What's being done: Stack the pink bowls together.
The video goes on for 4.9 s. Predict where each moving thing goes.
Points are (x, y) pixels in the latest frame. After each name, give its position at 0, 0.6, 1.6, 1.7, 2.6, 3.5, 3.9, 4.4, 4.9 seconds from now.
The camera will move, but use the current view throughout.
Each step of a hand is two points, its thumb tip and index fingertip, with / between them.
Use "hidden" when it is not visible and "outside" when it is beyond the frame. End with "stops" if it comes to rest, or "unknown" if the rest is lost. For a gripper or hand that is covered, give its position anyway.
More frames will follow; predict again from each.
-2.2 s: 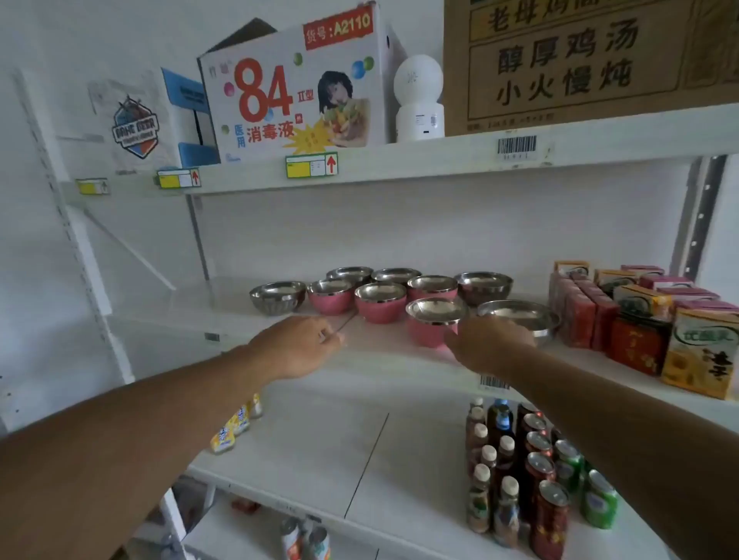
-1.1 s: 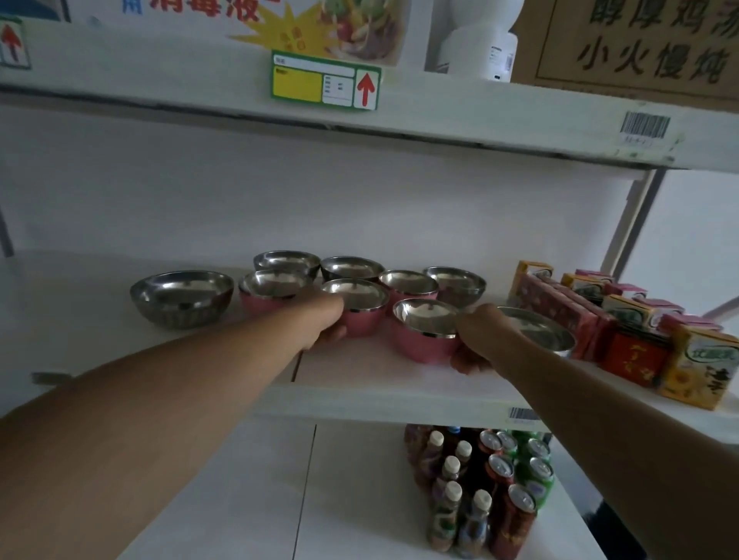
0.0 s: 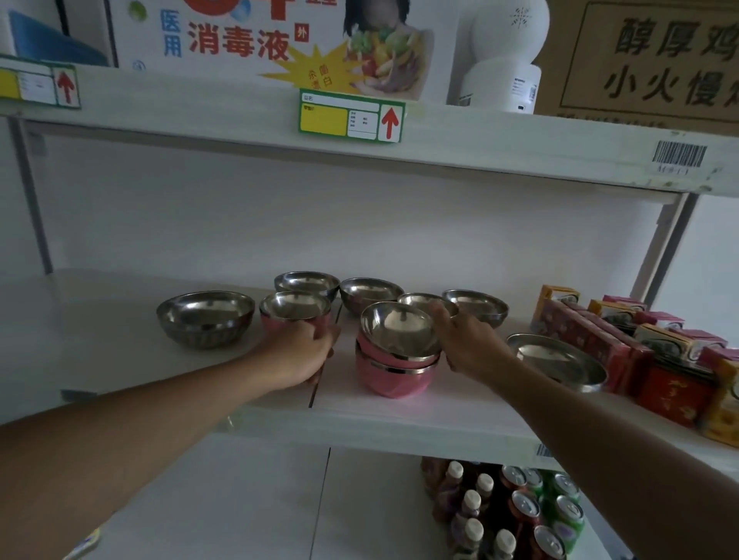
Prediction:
pink bowl with steel rim: (425, 305) (425, 305) (425, 305) (426, 314) (428, 261) (403, 336) stops
pink bowl with steel rim: (294, 312) (294, 312) (294, 312) (298, 316) (291, 300) (400, 292) (404, 299) stops
left hand: (336, 315)/(324, 361) (334, 357)/(310, 379) (301, 315)/(277, 348) (294, 311)/(274, 355) (269, 294)/(274, 314) (376, 274)/(368, 293) (385, 251)/(356, 307) (311, 386)/(306, 358) (378, 438)/(326, 395)
right hand: (443, 314)/(434, 318) (472, 359)/(463, 364) (443, 311)/(447, 328) (428, 303)/(441, 324) (465, 267)/(457, 287) (457, 289)/(440, 316) (445, 328)/(438, 336) (436, 374)/(429, 353) (464, 411)/(452, 376)

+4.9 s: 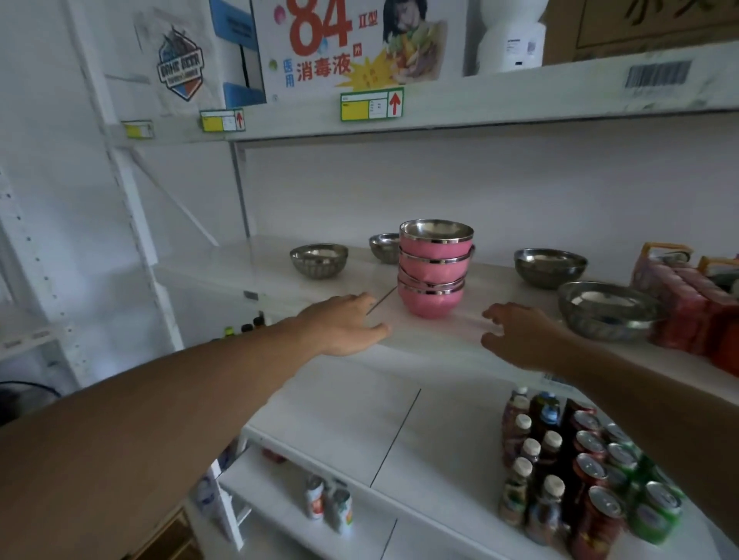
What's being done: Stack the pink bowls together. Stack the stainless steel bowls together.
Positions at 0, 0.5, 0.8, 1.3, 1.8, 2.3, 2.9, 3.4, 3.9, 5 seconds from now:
pink bowl with steel rim: (431, 303) (431, 303) (427, 302) (413, 289) (290, 300) (213, 294) (225, 264) (235, 258) stops
pink bowl with steel rim: (432, 285) (432, 285) (427, 286) (413, 276) (289, 282) (207, 277) (222, 251) (233, 247) stops
pink bowl with steel rim: (435, 268) (435, 268) (431, 269) (415, 259) (288, 262) (206, 259) (222, 237) (231, 236) stops
pink bowl with steel rim: (436, 239) (436, 239) (434, 240) (416, 228) (285, 230) (201, 231) (220, 214) (228, 216) stops
left hand: (389, 325)/(371, 304) (401, 309)/(378, 271) (416, 315)/(413, 271) (407, 296)/(395, 270) (285, 304)/(271, 275) (200, 297)/(203, 275) (216, 269)/(214, 249) (223, 263)/(228, 249) (213, 259)/(207, 250) (292, 294)/(290, 295)
right hand: (480, 333)/(483, 309) (447, 315)/(473, 284) (437, 313)/(466, 279) (417, 304)/(425, 279) (301, 310)/(304, 284) (214, 302)/(230, 282) (231, 271)/(233, 258) (232, 262)/(246, 253) (241, 260)/(259, 261) (350, 300)/(369, 298)

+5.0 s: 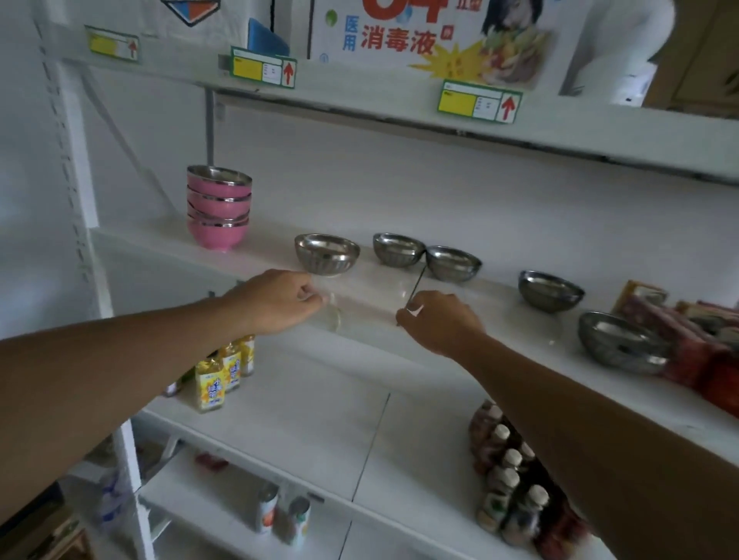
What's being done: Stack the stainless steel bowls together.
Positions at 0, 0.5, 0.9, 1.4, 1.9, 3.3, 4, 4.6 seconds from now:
stainless steel bowl: (327, 254) (327, 254) (327, 254) (327, 254) (364, 250) (462, 300) (469, 312) (469, 312)
stainless steel bowl: (453, 264) (453, 264) (453, 264) (453, 264) (453, 264) (515, 243) (491, 279) (466, 287)
left hand: (326, 297)/(315, 297) (394, 286)/(373, 296) (364, 264)/(331, 287) (309, 233)/(281, 237) (343, 242)/(338, 255) (430, 289)/(428, 295) (435, 253)/(427, 287) (421, 258)/(408, 283)
right hand: (395, 311)/(405, 309) (464, 310)/(472, 305) (428, 289)/(431, 285) (404, 275)/(405, 269) (459, 268)/(457, 281) (537, 252)/(531, 256) (530, 278)/(519, 294) (503, 274)/(501, 308)

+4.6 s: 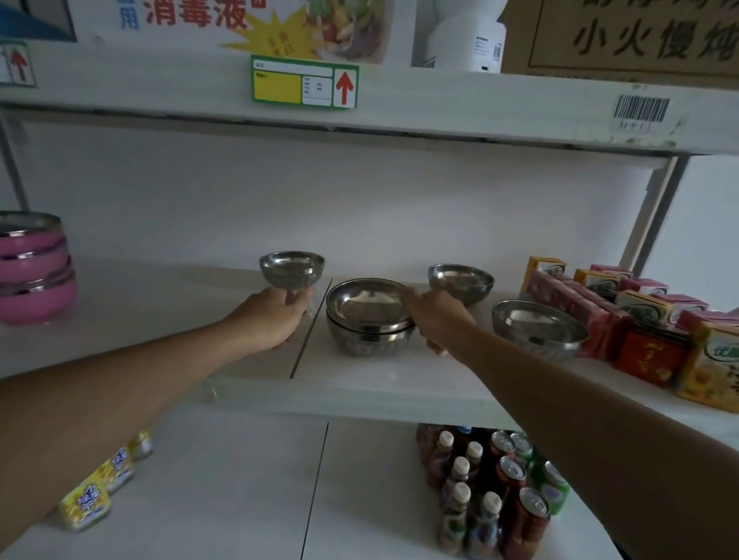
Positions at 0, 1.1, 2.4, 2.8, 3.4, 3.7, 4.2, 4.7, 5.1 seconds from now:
stainless steel bowl: (292, 269) (292, 269) (292, 269) (292, 269) (296, 268) (297, 250) (346, 240) (367, 269) (377, 295)
stainless steel bowl: (538, 329) (538, 329) (453, 271) (408, 252) (375, 254) (384, 254) (400, 251) (460, 262) (462, 241)
left hand: (308, 284)/(302, 315) (335, 367)/(325, 377) (259, 303)/(253, 325) (277, 276)/(271, 300) (273, 267)/(271, 278) (269, 253)/(275, 266) (309, 240)/(306, 251) (330, 261)/(327, 283) (341, 275)/(330, 303)
right hand: (406, 284)/(413, 321) (556, 339)/(547, 378) (500, 273)/(486, 293) (440, 250)/(435, 261) (402, 249)/(398, 267) (413, 248)/(409, 266) (427, 250)/(422, 269) (496, 264)/(488, 279) (503, 243)/(490, 263)

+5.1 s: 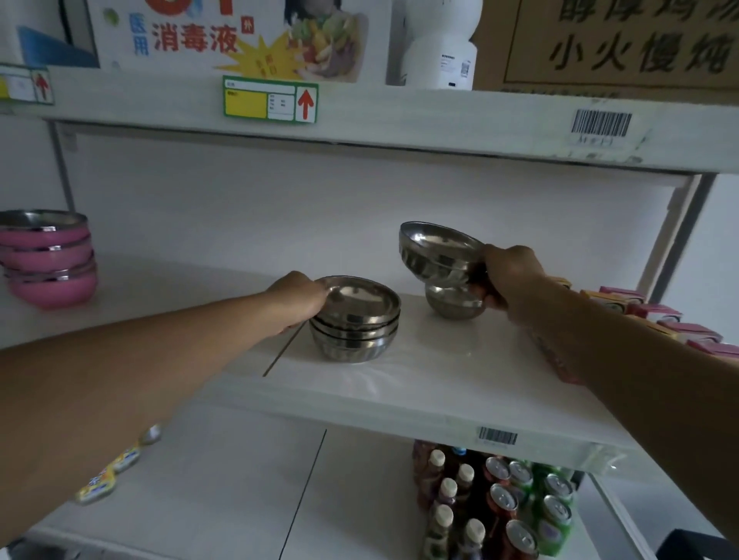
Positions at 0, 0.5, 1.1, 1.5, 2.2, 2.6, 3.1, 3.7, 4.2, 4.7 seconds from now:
stainless steel bowl: (442, 253) (357, 285) (351, 292) stops
stainless steel bowl: (454, 301) (454, 301) (454, 301) (454, 301) (454, 301) (454, 301) (457, 298) (430, 241) (364, 259) (356, 279)
left hand: (324, 280)/(311, 307) (274, 300)/(261, 336) (296, 348)/(285, 346) (296, 354)/(280, 358) (281, 317)/(285, 312) (296, 291)/(303, 291) (302, 284)/(311, 287) (308, 287)/(315, 280) (269, 301)/(279, 289) (270, 314)/(274, 298)
right hand: (488, 258)/(474, 277) (397, 274)/(398, 293) (436, 336)/(437, 338) (479, 362)/(483, 353) (486, 342)/(482, 342) (482, 299)/(485, 317) (480, 297)/(481, 313) (464, 249)/(447, 259) (399, 254)/(400, 271) (389, 261)/(401, 287)

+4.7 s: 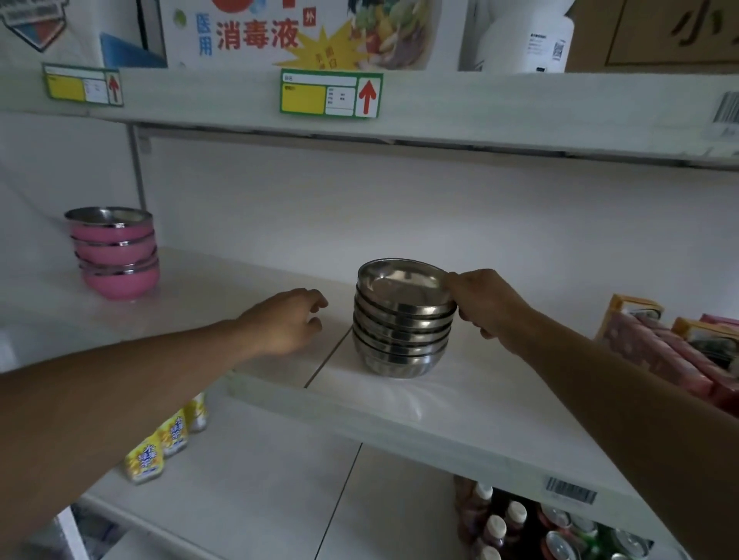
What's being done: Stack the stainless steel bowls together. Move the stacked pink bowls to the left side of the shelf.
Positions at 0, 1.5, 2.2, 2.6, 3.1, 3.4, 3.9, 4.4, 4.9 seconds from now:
pink bowl with steel rim: (121, 283) (121, 283) (121, 283) (121, 283) (117, 283) (140, 270) (151, 264) (169, 248) (175, 250)
pink bowl with steel rim: (119, 267) (119, 267) (119, 267) (119, 267) (117, 268) (140, 256) (151, 250) (169, 236) (174, 237)
pink bowl with steel rim: (114, 251) (114, 251) (114, 251) (114, 251) (114, 251) (137, 240) (148, 235) (166, 224) (171, 225)
pink bowl with steel rim: (110, 224) (110, 224) (110, 224) (110, 224) (111, 224) (134, 215) (145, 213) (164, 206) (169, 207)
left hand: (315, 321)/(320, 303) (79, 433)/(91, 397) outside (63, 307)/(60, 290) (85, 279)/(99, 262) (109, 271)/(128, 256) (119, 259)/(134, 256) (142, 249)/(158, 245) (116, 266)/(123, 254)
right hand: (445, 272)/(458, 302) (212, 430)/(238, 389) (143, 326)/(165, 300) (150, 298)/(173, 279) (126, 268)/(131, 268) (143, 254)/(165, 259) (159, 252)/(173, 250) (182, 245)/(181, 244) (178, 267)/(195, 254)

